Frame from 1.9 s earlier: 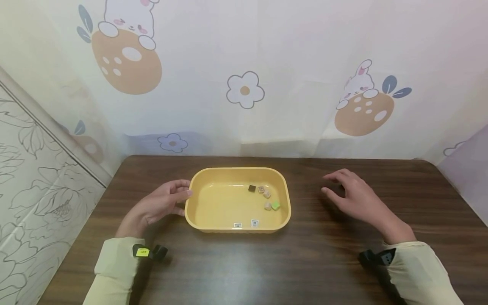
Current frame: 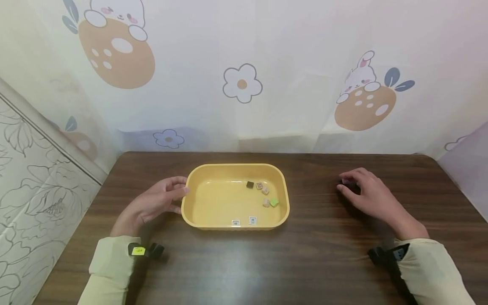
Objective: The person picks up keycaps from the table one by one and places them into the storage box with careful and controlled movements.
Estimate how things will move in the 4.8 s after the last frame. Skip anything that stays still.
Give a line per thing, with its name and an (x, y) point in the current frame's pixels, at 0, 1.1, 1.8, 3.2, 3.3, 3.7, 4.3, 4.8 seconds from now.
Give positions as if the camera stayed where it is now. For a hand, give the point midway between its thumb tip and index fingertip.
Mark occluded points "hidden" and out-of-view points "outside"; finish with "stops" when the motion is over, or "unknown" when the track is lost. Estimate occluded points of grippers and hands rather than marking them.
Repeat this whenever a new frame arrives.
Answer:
pink keycap: (345, 181) (349, 185) (347, 186) (331, 179) (328, 178) (323, 176) (310, 172) (299, 172)
right hand: (349, 184) (355, 188) (352, 192) (337, 183) (335, 182) (329, 180) (316, 176) (306, 175)

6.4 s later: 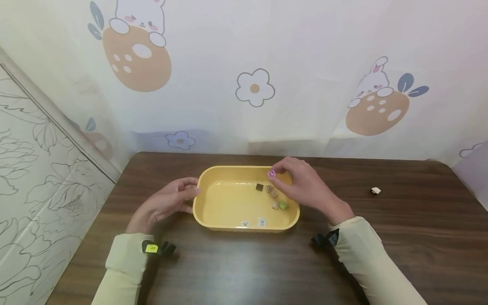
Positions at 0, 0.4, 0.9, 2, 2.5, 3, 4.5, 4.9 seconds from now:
pink keycap: (271, 174) (260, 211) stops
right hand: (278, 178) (276, 178) (283, 178) (313, 183) (325, 189) (347, 189) (381, 192) (385, 196)

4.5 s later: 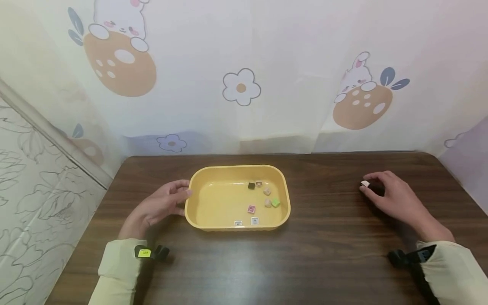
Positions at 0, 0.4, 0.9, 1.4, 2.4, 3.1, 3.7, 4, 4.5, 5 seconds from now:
cream keycap with dark print: (365, 183) (366, 185) (366, 186) (365, 187) (364, 185) (358, 184) (346, 179) (339, 178) (324, 176) (315, 176)
right hand: (372, 185) (375, 188) (375, 190) (373, 190) (373, 188) (366, 187) (353, 182) (347, 182) (332, 180) (322, 179)

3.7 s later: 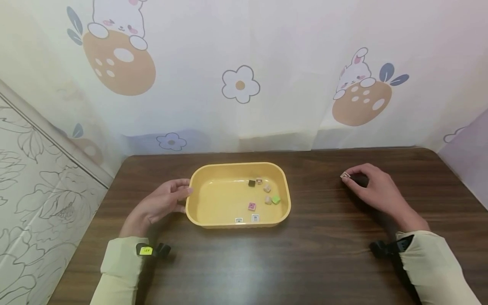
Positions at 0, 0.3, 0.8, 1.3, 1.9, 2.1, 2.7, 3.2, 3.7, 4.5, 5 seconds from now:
cream keycap with dark print: (345, 175) (339, 175) (324, 173) (315, 172) (301, 170) (298, 170) (290, 171) (283, 171) (274, 173) (259, 174) (257, 175)
right hand: (353, 179) (347, 178) (332, 177) (322, 176) (308, 173) (306, 173) (298, 175) (289, 175) (280, 177) (266, 178) (265, 180)

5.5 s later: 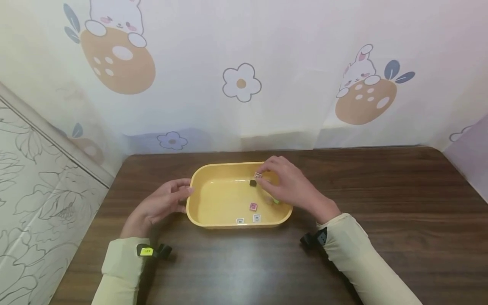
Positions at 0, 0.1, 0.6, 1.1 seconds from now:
cream keycap with dark print: (258, 175) (258, 176) (257, 193) (257, 193)

